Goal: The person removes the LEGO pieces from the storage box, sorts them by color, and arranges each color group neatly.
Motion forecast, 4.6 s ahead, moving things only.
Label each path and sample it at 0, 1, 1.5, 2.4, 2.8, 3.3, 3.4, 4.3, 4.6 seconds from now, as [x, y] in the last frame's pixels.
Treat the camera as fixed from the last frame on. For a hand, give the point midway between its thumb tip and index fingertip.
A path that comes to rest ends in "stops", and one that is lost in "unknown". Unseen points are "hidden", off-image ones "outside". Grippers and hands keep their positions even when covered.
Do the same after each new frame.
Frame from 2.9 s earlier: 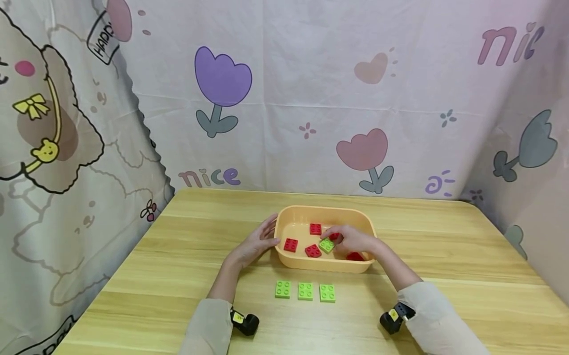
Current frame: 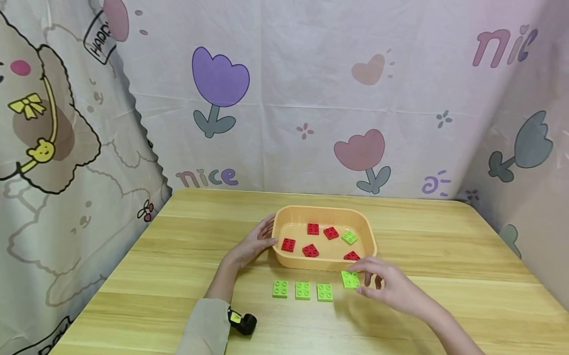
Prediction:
green LEGO brick: [350, 280] [349, 290] stops
right hand: [347, 282] [346, 294] [345, 296] [343, 298] [343, 298] [342, 298] [342, 297] [344, 284] [340, 265]

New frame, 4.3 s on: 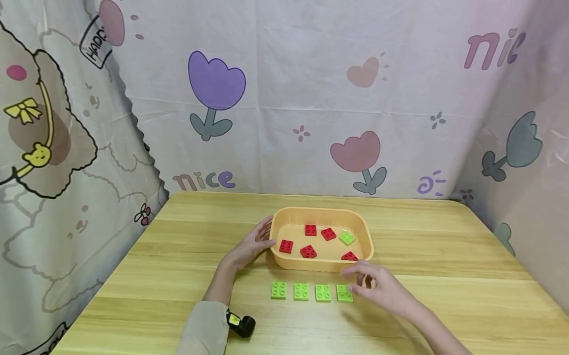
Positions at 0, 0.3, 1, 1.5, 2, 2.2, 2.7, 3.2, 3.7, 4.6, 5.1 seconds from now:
green LEGO brick: [347, 238] [347, 238] hidden hidden hidden [331, 247] [330, 245] [329, 246] [330, 247] [321, 247] [322, 242]
right hand: [342, 284] [337, 265] [326, 230] [323, 234] [310, 240] [314, 240] [327, 243] [323, 246] [325, 251] [319, 249] [320, 244]

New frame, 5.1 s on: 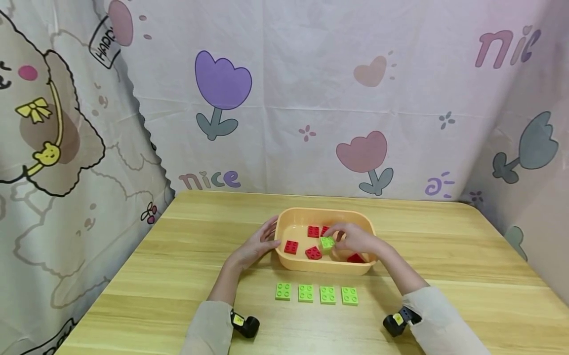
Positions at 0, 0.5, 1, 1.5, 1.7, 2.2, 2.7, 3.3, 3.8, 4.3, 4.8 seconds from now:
green LEGO brick: [327, 243] [336, 242] [348, 246] [362, 262] [364, 269] [370, 280] [374, 287] [373, 294] stops
right hand: [325, 245] [334, 246] [346, 250] [359, 266] [361, 273] [367, 283] [371, 292] [370, 299] stops

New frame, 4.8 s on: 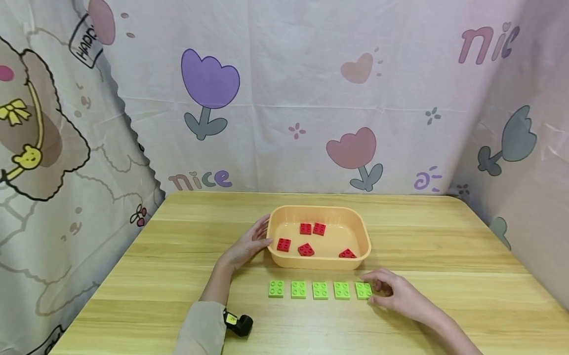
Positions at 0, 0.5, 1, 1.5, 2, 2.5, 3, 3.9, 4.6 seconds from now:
red LEGO brick: [306, 249] [306, 249] [306, 249] [306, 249] [306, 249] [305, 251] [304, 250] [304, 246] [294, 263]
right hand: [360, 293] [357, 282] [336, 259] [313, 247] [304, 250] [302, 252] [302, 251] [302, 248] [292, 267]

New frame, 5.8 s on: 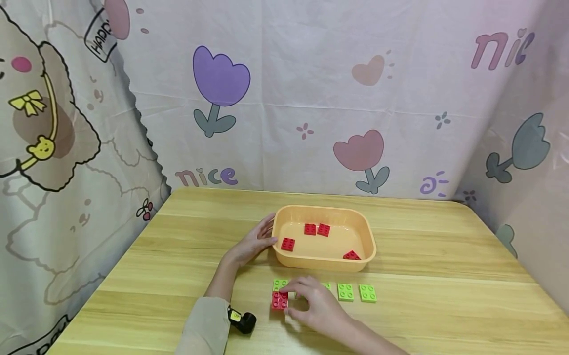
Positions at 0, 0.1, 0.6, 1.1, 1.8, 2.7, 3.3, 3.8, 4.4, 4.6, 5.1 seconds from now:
red LEGO brick: [280, 301] [279, 303] [278, 309] stops
right hand: [277, 304] [276, 307] [273, 313] [273, 315] [273, 315] [279, 294] [285, 250] [282, 240] [281, 247] stops

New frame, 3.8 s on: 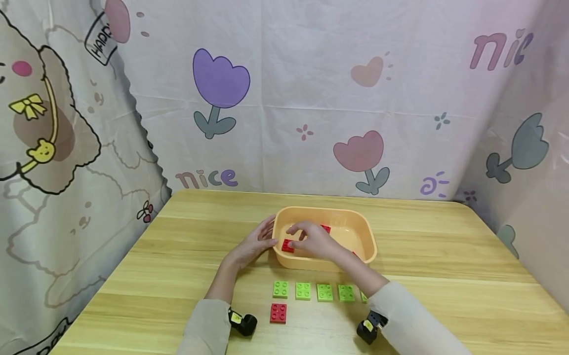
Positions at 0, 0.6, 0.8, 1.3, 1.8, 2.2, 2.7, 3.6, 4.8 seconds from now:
red LEGO brick: [288, 246] [288, 244] [288, 245] [289, 245] [286, 241] [291, 238] [297, 245] [303, 268] [304, 299]
right hand: [282, 242] [282, 249] [282, 248] [283, 249] [283, 244] [287, 242] [293, 248] [299, 272] [301, 304]

